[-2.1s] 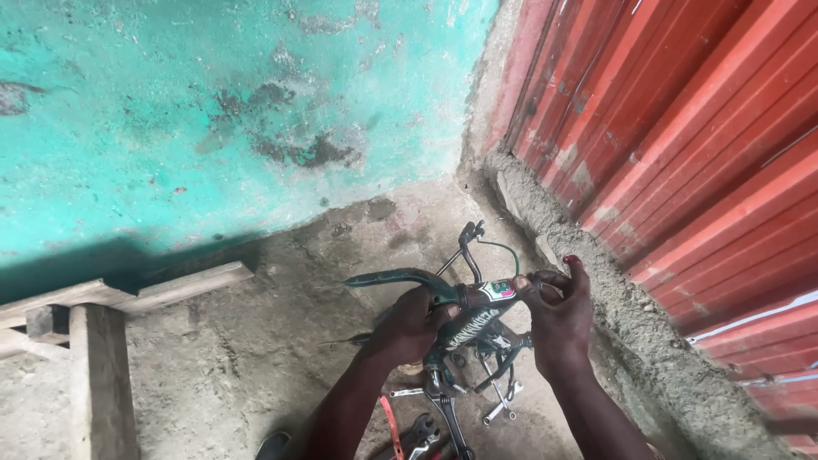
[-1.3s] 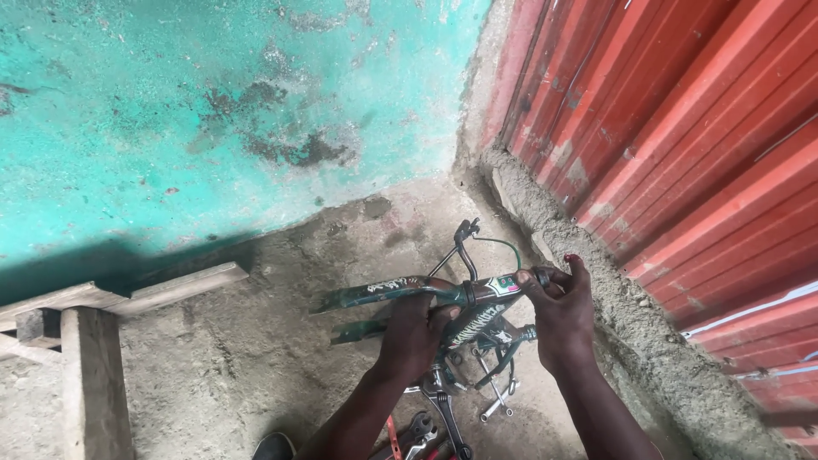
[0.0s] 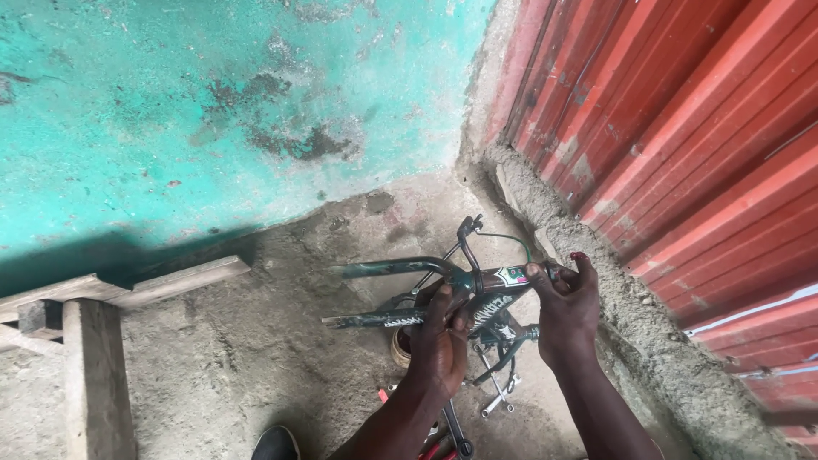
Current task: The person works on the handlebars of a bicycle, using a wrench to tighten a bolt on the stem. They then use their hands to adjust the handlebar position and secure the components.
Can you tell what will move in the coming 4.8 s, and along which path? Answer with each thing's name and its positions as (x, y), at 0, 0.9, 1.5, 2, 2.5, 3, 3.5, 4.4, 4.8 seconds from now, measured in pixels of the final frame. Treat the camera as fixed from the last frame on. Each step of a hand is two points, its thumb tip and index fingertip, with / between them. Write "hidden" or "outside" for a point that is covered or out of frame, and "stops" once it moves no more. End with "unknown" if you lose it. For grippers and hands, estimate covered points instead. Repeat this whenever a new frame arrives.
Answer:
dark green bicycle frame with white lettering: (491, 309) (502, 309) (509, 321) (508, 324) (510, 327) (511, 326) (513, 326) stops
dark green bicycle fork: (399, 291) (418, 286) (413, 325) (419, 328) (420, 334) stops
left hand: (448, 288)/(448, 287) (472, 285)/(482, 282) (481, 304)/(483, 337) (485, 326)/(485, 335) (483, 337)/(480, 341) (495, 315)/(489, 329) (495, 308)/(492, 327) (490, 315)/(490, 334) (491, 315)/(488, 330)
right hand: (531, 266)/(571, 251) (560, 259)/(601, 254) (542, 271)/(588, 250) (543, 269)/(588, 248) (547, 266)/(593, 252) (549, 266)/(591, 253) (547, 266)/(589, 253) (544, 267)/(588, 255) (541, 268)/(583, 259)

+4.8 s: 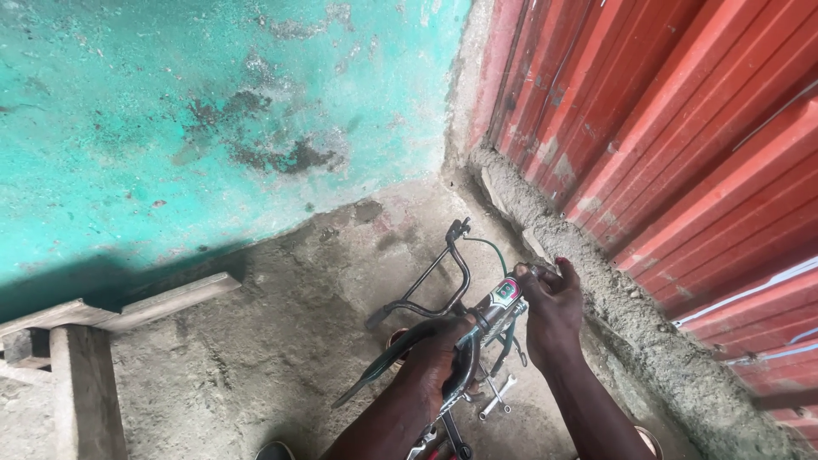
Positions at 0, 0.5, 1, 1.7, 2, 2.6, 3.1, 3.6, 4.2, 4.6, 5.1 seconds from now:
dark green bicycle frame with white lettering: (500, 325) (502, 324) (499, 335) (461, 330) (474, 331) (434, 334) (432, 334) (432, 334) (431, 332) (436, 337) (465, 323)
dark green bicycle fork: (409, 342) (411, 340) (440, 393) (367, 313) (368, 316) (346, 310) (345, 308) (346, 308) (343, 295) (350, 302) (339, 311)
left hand: (474, 318)/(472, 333) (484, 331)/(486, 330) (474, 313)/(486, 344) (467, 307)/(458, 305) (473, 324)/(426, 303) (415, 285)/(411, 333) (413, 285)/(407, 328) (413, 284)/(409, 325) (407, 283)/(402, 322) (390, 255)/(408, 310) (379, 250)/(426, 299)
right hand: (519, 269)/(561, 257) (522, 267)/(552, 255) (522, 270)/(557, 258) (495, 283)/(534, 272) (502, 283)/(540, 272) (459, 299)/(506, 265) (457, 315)/(488, 276) (456, 321)/(472, 287) (443, 311)/(485, 268) (447, 311)/(478, 277) (401, 322)/(402, 278)

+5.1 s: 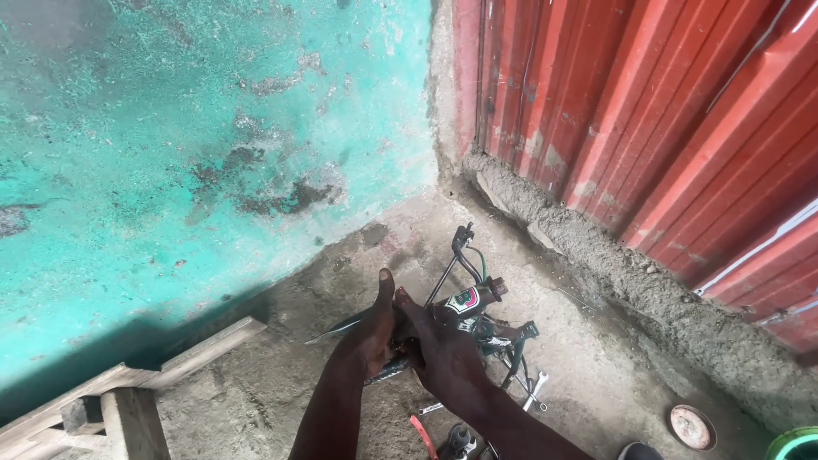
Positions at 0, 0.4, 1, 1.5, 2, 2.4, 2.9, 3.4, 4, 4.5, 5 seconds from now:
dark green bicycle frame with white lettering: (473, 326) (480, 328) (445, 341) (437, 342) stops
small metal headset ring nut: hidden hidden hidden (497, 290) (465, 296) (464, 297) (465, 297) (460, 299) (463, 300) (466, 298) (456, 294)
left hand: (380, 270)/(434, 309) (387, 276)/(429, 319) (416, 295)/(417, 315) (423, 300)/(409, 327) (415, 301)/(409, 327) (421, 303)/(412, 329) (414, 305)/(409, 328) (416, 305)/(406, 331) (414, 305)/(410, 339) (415, 305)/(405, 337) (406, 302)/(398, 337)
right hand: (411, 334)/(403, 293) (410, 332)/(424, 288) (462, 308)/(469, 259) (503, 285)/(526, 253) (474, 298)/(486, 270) (468, 301)/(481, 266) (470, 304)/(478, 264) (462, 308)/(477, 259) (469, 327)/(497, 273) (471, 354)/(471, 296) (478, 353)/(472, 312)

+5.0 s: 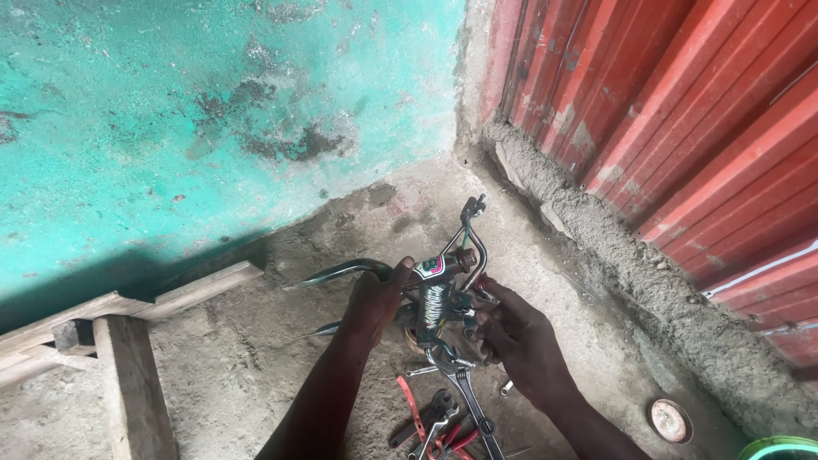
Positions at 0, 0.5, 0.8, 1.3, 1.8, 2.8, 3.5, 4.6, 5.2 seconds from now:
small metal headset ring nut: (465, 258) (467, 258) (467, 260) (471, 263) (469, 263) (444, 258) (443, 259) (452, 265) (451, 262)
left hand: (410, 261)/(398, 295) (410, 261)/(392, 294) (412, 261)/(389, 292) (416, 265)/(405, 298) (420, 265)/(401, 284) (393, 262)/(374, 295) (394, 262)/(395, 290) stops
right hand: (480, 321)/(480, 279) (455, 324)/(464, 267) (462, 317)/(477, 271) (456, 304)/(473, 242) (438, 293)/(465, 250) (456, 298)/(441, 272) (485, 300)/(456, 275) (495, 236)/(444, 269) (510, 254)/(451, 256)

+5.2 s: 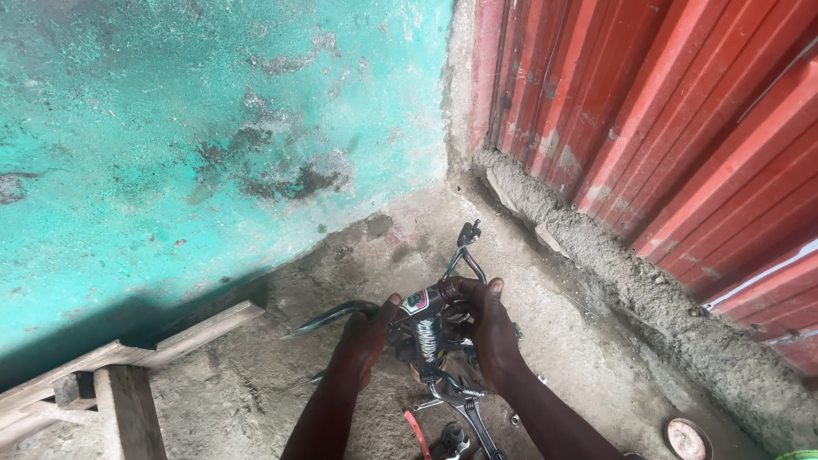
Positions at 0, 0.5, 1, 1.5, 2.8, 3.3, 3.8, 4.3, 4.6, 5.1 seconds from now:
left hand: (397, 297)/(398, 326) (397, 300)/(386, 330) (400, 301)/(387, 330) (399, 298)/(381, 331) (412, 299)/(403, 318) (409, 298)/(394, 330) (409, 296)/(385, 329) (411, 294)/(398, 325) (410, 295)/(383, 327) (410, 288)/(403, 328)
right hand: (504, 281)/(448, 286) (475, 283)/(454, 290) (477, 305)/(454, 303) (462, 324)/(457, 327) (456, 316)/(453, 281) (479, 321)/(466, 288) (519, 265)/(456, 288) (530, 312)/(456, 286) (481, 329)/(468, 294) (440, 341)/(466, 284)

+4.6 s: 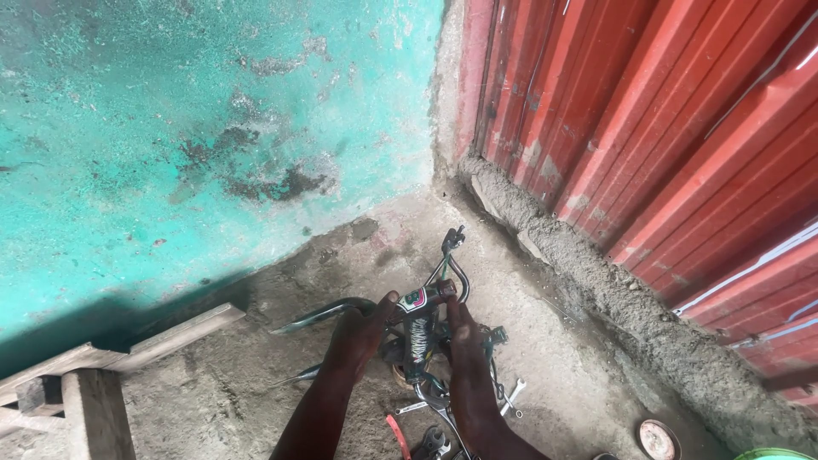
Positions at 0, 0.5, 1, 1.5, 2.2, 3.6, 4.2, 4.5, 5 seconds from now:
dark green bicycle fork: (331, 319) (334, 317) (333, 322) (330, 321) (337, 322) (337, 320) (344, 318) stops
small metal headset ring nut: (444, 290) (443, 281) (445, 283) (447, 285) (458, 294) (459, 293) (462, 287) stops
left hand: (395, 296)/(369, 327) (396, 289)/(388, 328) (397, 292)/(394, 327) (396, 292)/(387, 329) (409, 297)/(398, 335) (408, 296)/(410, 326) (410, 291)/(404, 330) (409, 289)/(407, 329) (414, 289)/(413, 328)
right hand: (465, 329)/(453, 295) (425, 341)/(450, 285) (436, 324)/(444, 272) (464, 346)/(460, 299) (542, 271)/(475, 325) (529, 269)/(474, 301) (550, 305)/(466, 290) (516, 299)/(463, 283) (561, 287)/(482, 270)

